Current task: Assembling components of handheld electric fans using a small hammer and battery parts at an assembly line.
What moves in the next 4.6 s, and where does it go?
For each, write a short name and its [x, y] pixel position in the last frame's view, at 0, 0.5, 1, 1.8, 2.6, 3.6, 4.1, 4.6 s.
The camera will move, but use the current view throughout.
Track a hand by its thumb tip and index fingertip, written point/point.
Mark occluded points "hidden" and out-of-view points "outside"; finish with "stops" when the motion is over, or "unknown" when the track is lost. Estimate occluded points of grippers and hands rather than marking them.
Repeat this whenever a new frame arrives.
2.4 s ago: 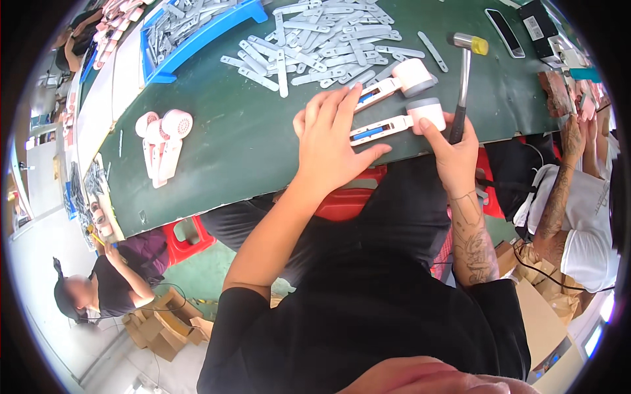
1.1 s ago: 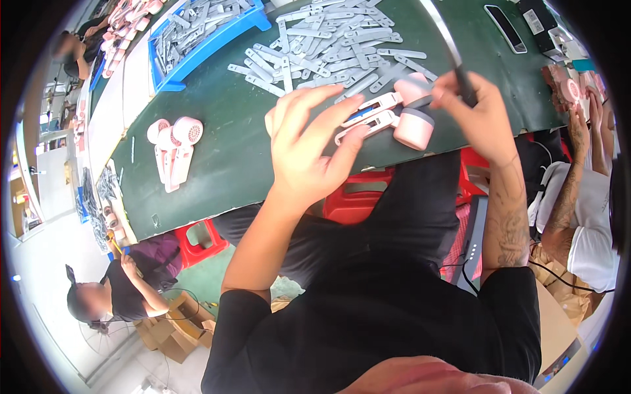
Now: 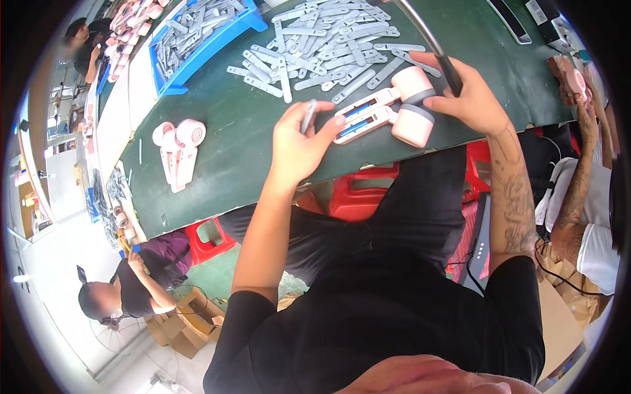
small hammer with yellow tip: [426, 34] [405, 14] [378, 34] [417, 105] [442, 85] [388, 47] [423, 96] [416, 93]
pink handheld fan: [390, 95] [366, 73] [377, 98] [383, 95] [384, 95] [382, 94] [379, 95] [375, 93]
grey plastic handle cover: [309, 116] [307, 96] [312, 86] [360, 104] [366, 105] [361, 101] [362, 101] [357, 100]
left hand: [339, 120]/[328, 108] [340, 97]/[328, 66] [324, 92]/[324, 80] [373, 102]/[368, 94] [373, 103]/[368, 97] [369, 105]/[362, 94] [369, 104]/[364, 96] [369, 105]/[360, 91]
right hand: [427, 96]/[418, 59] [391, 30]/[399, 49] [382, 83]/[399, 73] [458, 150]/[450, 117] [468, 133]/[463, 99] [408, 86]/[408, 67] [458, 141]/[447, 113] [449, 135]/[446, 102]

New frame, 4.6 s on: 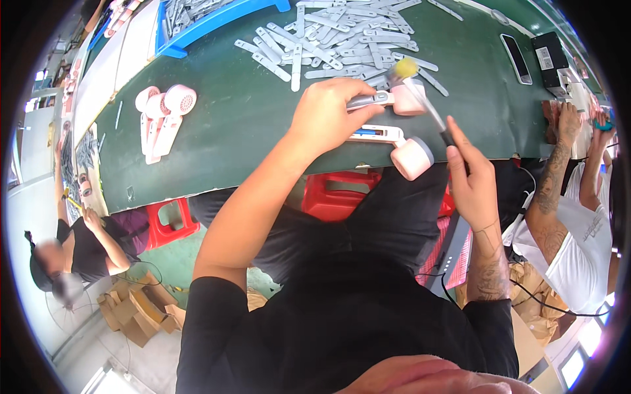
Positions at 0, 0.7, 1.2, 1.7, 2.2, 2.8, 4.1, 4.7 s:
small hammer with yellow tip: [426, 106] [413, 95] [411, 100] [420, 121] [427, 128] [422, 142] [425, 141] [430, 108]
pink handheld fan: [396, 140] [391, 125] [394, 127] [392, 125] [387, 131] [387, 136] [394, 140] [387, 129]
grey plastic handle cover: hidden hidden [377, 122] [360, 130] [364, 136] [362, 138] [371, 143] [362, 128]
left hand: [375, 108]/[369, 93] [330, 61]/[329, 51] [373, 129]/[378, 118] [376, 128]/[370, 119] [378, 132]/[370, 130] [377, 136]/[371, 133] [380, 149]/[373, 144] [359, 141]/[355, 100]
right hand: [446, 152]/[449, 121] [405, 148]/[420, 120] [403, 150]/[417, 118] [441, 165]/[441, 131] [454, 179]/[450, 145] [458, 186]/[455, 153] [452, 185]/[448, 155] [397, 149]/[425, 121]

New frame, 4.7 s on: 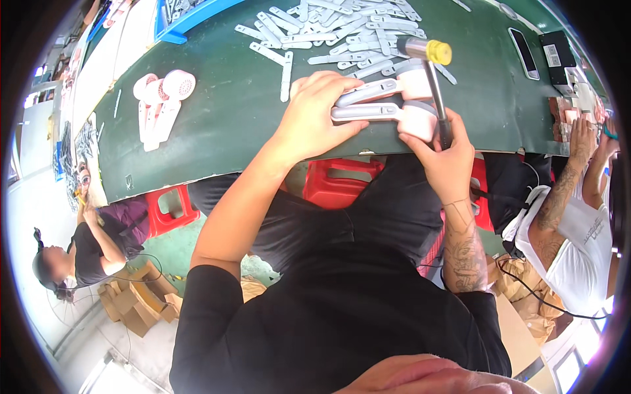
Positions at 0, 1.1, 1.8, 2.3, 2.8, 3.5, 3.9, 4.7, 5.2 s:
small hammer with yellow tip: [436, 94] [429, 39] [428, 64] [426, 62] [435, 73] [354, 54] [359, 44] [417, 117] [408, 109]
pink handheld fan: [388, 87] [389, 76] [395, 76] [396, 77] [394, 76] [377, 83] [380, 79] [385, 74] [396, 70]
pink handheld fan: [390, 113] [391, 101] [391, 101] [391, 101] [391, 101] [385, 101] [392, 96] [397, 95] [397, 90]
grey plastic handle cover: [368, 92] [366, 84] [373, 83] [376, 81] [373, 82] [361, 89] [364, 82] [368, 79] [363, 79]
grey plastic handle cover: [365, 112] [373, 102] [373, 102] [373, 102] [373, 102] [361, 108] [371, 97] [375, 95] [376, 91]
left hand: [361, 125]/[358, 83] [366, 90]/[371, 74] [376, 89]/[376, 76] [374, 85]/[380, 77] [375, 87]/[376, 74] [355, 125]/[339, 77] [369, 109]/[353, 79] [373, 107]/[356, 76] [374, 107]/[354, 66]
right hand: [401, 135]/[430, 107] [430, 79]/[436, 62] [431, 99]/[435, 89] [430, 100]/[433, 89] [443, 111]/[446, 93] [390, 77]/[396, 74] [390, 73]/[397, 73] [450, 166]/[446, 134] [432, 157]/[425, 125]

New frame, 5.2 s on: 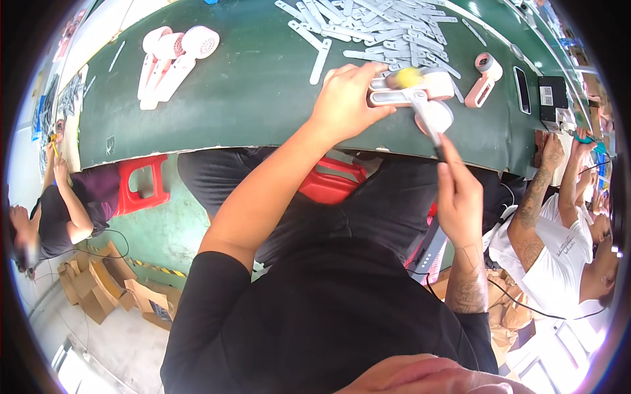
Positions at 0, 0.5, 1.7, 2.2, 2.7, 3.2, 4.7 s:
small hammer with yellow tip: [426, 118] [452, 102] [426, 110] [453, 111] [483, 108] [516, 53] [410, 57]
pink handheld fan: [419, 83] [414, 83] [410, 84] [421, 86] [422, 87] [427, 97] [184, 44]
pink handheld fan: [414, 99] [415, 100] [416, 103] [418, 102] [421, 104] [423, 114] [169, 42]
pink handheld fan: [484, 80] [484, 80] [484, 80] [484, 80] [484, 80] [484, 78] [391, 108]
grey plastic handle cover: [386, 83] [395, 83] [392, 83] [398, 80] [407, 83] [413, 97] hidden
grey plastic handle cover: [394, 97] [396, 97] [396, 98] [400, 98] [404, 99] [405, 111] hidden
left hand: [390, 110]/[382, 69] [388, 110]/[376, 57] [392, 112]/[374, 54] [398, 111]/[412, 74] [404, 109]/[410, 87] [393, 120]/[411, 85] [370, 99]/[371, 93]
right hand: [440, 163]/[438, 135] [451, 159]/[449, 132] [445, 153]/[446, 124] [466, 156]/[468, 130] [470, 155]/[472, 128] [490, 69]/[496, 58] [400, 102]/[419, 98]

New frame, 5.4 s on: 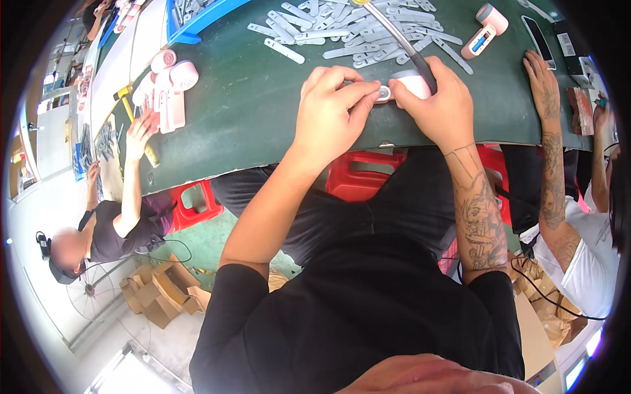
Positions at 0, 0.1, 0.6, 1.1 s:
small hammer with yellow tip: [396, 35] [397, 35] [447, 99] [431, 104]
grey plastic handle cover: [375, 94] [376, 93] [365, 97] [361, 95]
left hand: [371, 93]/[375, 83] [370, 92]/[374, 83] [373, 97]/[368, 91] [371, 105]/[356, 70]
right hand: [394, 83]/[418, 72] [395, 84]/[419, 72] [468, 151]/[461, 121] [461, 150]/[455, 120]

